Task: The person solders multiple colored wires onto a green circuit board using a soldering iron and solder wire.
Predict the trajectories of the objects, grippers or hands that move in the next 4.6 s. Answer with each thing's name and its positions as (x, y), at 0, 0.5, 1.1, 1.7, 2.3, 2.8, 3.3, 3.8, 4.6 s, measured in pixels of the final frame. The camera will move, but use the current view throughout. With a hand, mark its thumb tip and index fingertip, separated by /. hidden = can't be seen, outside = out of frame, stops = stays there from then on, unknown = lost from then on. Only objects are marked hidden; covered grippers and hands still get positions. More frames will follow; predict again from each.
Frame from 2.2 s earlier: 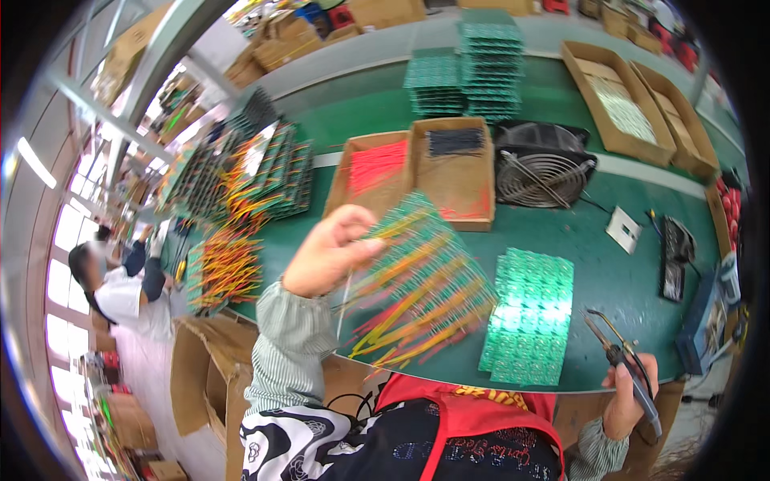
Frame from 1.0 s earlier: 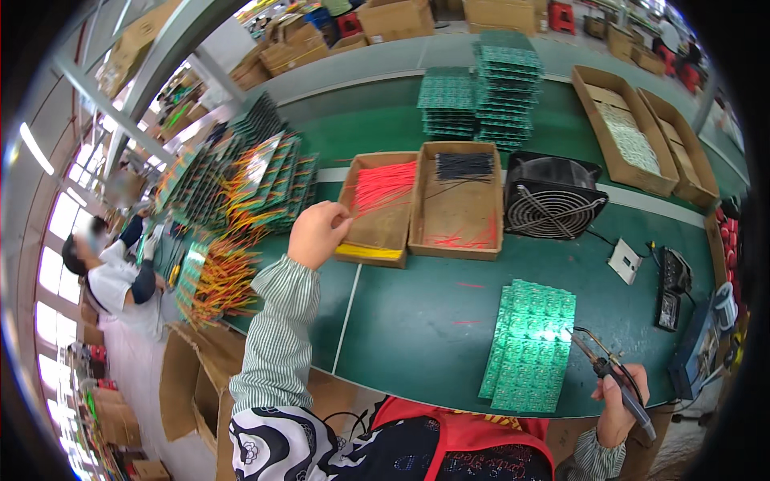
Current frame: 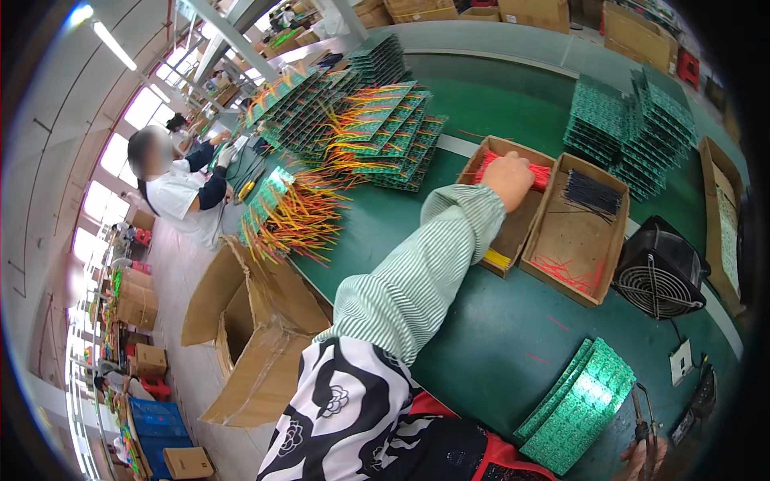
gray soldering iron with solder feeder: (644, 443) (632, 462) (631, 465) (627, 468) (625, 468) (627, 460) (625, 446) (624, 434) (627, 445)
bunch of red wires: hidden (517, 174) (510, 172) (486, 173) (468, 190) (533, 233) (580, 345) (578, 345) (581, 276)
left hand: (519, 183)/(519, 180) (517, 176)/(515, 174) (514, 171)/(513, 164) (492, 176)/(486, 174) (466, 192)/(462, 189) (529, 241)/(531, 236) (583, 358)/(584, 348) (581, 358)/(580, 347) (584, 280)/(583, 273)
right hand: (637, 459)/(646, 448) (633, 458)/(640, 453) (629, 458)/(637, 456) (624, 462)/(632, 459) (622, 463)/(630, 459) (619, 448)/(630, 444) (615, 434)/(627, 427) (615, 422)/(623, 416) (620, 433)/(629, 427)

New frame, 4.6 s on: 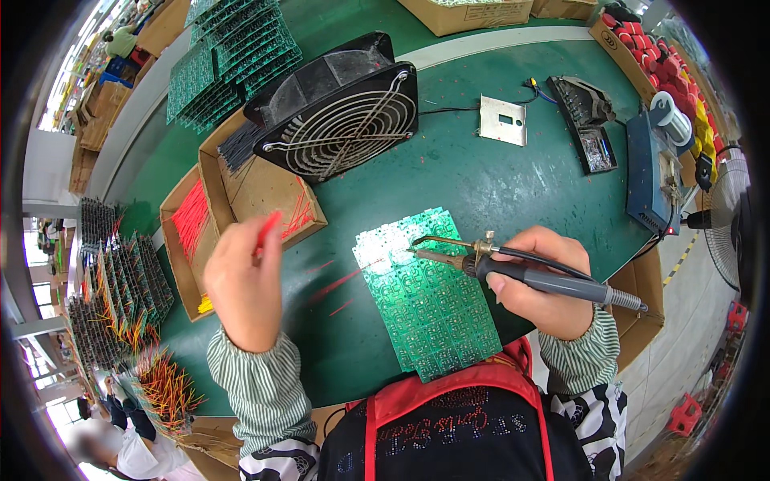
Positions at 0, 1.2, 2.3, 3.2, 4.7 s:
gray soldering iron with solder feeder: (525, 277) (543, 268) (560, 263) (568, 256) (523, 308)
bunch of red wires: (267, 231) (277, 218) (350, 210) (427, 227) (362, 294)
left hand: (274, 229)/(267, 226) (293, 215)/(284, 213) (351, 216)/(344, 209) (434, 234)/(424, 228) (378, 297)/(369, 290)
right hand: (495, 281)/(501, 261) (514, 272)/(520, 255) (529, 267)/(535, 249) (538, 258)/(543, 243) (492, 312)/(501, 295)

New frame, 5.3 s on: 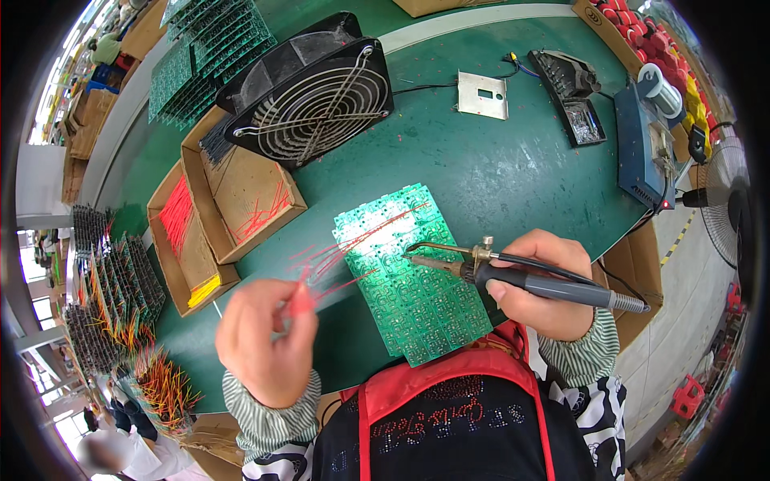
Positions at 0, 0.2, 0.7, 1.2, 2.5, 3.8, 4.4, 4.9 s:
gray soldering iron with solder feeder: (525, 281) (534, 278) (527, 280) (523, 276) (519, 275) (544, 269) (566, 262) (563, 262)
bunch of red wires: (297, 301) (287, 296) (368, 264) (367, 261) (370, 256) (391, 254) (404, 241) (417, 240)
left hand: (288, 288)/(281, 286) (291, 290)/(276, 285) (379, 268)/(369, 260) (382, 266)/(372, 259) (381, 268)/(370, 262) (403, 257)/(393, 254) (408, 247)/(398, 242) (427, 245)/(416, 241)
right hand: (494, 288)/(503, 266) (505, 285)/(515, 265) (495, 288)/(504, 266) (494, 282)/(500, 261) (487, 281)/(497, 262) (513, 275)/(521, 255) (538, 267)/(543, 248) (534, 268)/(540, 249)

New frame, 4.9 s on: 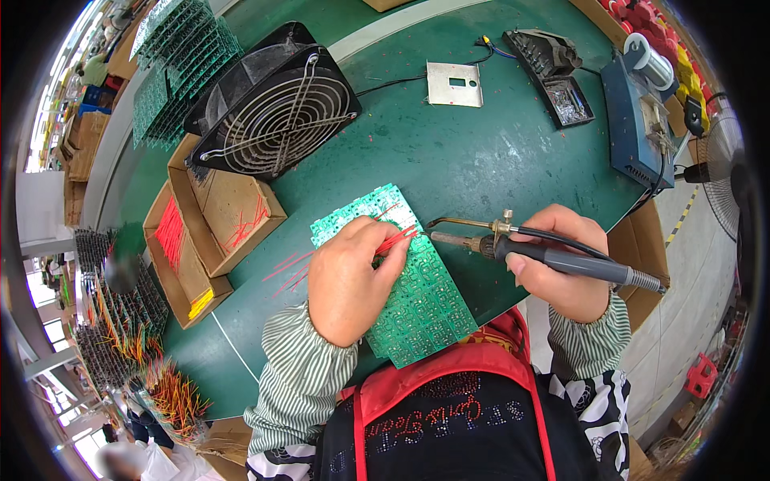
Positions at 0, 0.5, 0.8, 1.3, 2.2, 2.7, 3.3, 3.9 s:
gray soldering iron with solder feeder: (545, 255) (556, 238) (541, 227) (546, 219) (559, 248) (553, 264) (522, 313) (501, 312)
bunch of red wires: (393, 240) (360, 226) (227, 256) (236, 281) (213, 344) (297, 338) (307, 341) (342, 302)
left hand: (403, 245)/(392, 241) (361, 237)/(351, 233) (235, 252)/(232, 247) (247, 266)/(243, 260) (233, 335)/(233, 333) (300, 339)/(296, 328) (308, 347)/(303, 341) (353, 307)/(345, 301)
right hand: (514, 263)/(519, 242) (542, 244)/(550, 231) (539, 227)/(542, 218) (541, 225)/(548, 209) (548, 251)/(553, 232) (538, 267)/(544, 247) (496, 323)/(505, 298) (470, 321)/(477, 300)

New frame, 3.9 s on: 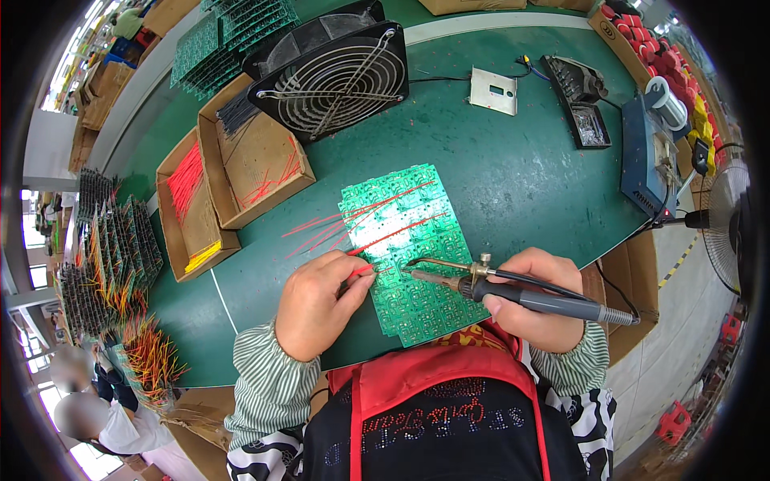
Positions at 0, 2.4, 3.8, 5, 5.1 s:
gray soldering iron with solder feeder: (521, 296) (534, 287) (561, 280) (575, 277) (578, 280)
bunch of red wires: (360, 273) (390, 268) (414, 259) (435, 246) (435, 247)
left hand: (370, 280)/(363, 272) (403, 270)/(392, 266) (418, 266)/(416, 258) (442, 252)/(434, 246) (441, 254)/(435, 248)
right hand: (490, 302)/(499, 282) (505, 292)/(514, 271) (535, 285)/(541, 265) (552, 279)/(558, 262) (554, 283)/(561, 265)

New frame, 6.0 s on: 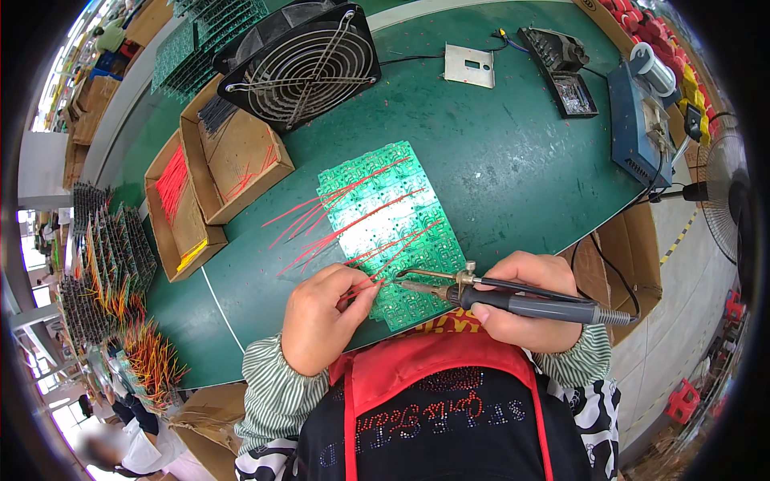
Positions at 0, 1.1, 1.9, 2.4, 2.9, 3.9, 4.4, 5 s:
gray soldering iron with solder feeder: (510, 303) (536, 298) (549, 293) (553, 288) (554, 288) (576, 284) (570, 283) (571, 281)
bunch of red wires: (359, 290) (386, 280) (294, 241) (408, 269) (409, 268) (441, 256) stops
left hand: (372, 290)/(364, 287) (393, 283)/(385, 280) (304, 249)/(300, 248) (412, 273)/(407, 267) (414, 273)/(408, 268) (438, 263)/(433, 256) stops
right hand: (480, 309)/(490, 290) (506, 303)/(517, 285) (519, 301)/(528, 280) (525, 293)/(533, 274) (530, 294)/(536, 275) (551, 289)/(560, 271) (545, 287)/(554, 267) (546, 286)/(555, 266)

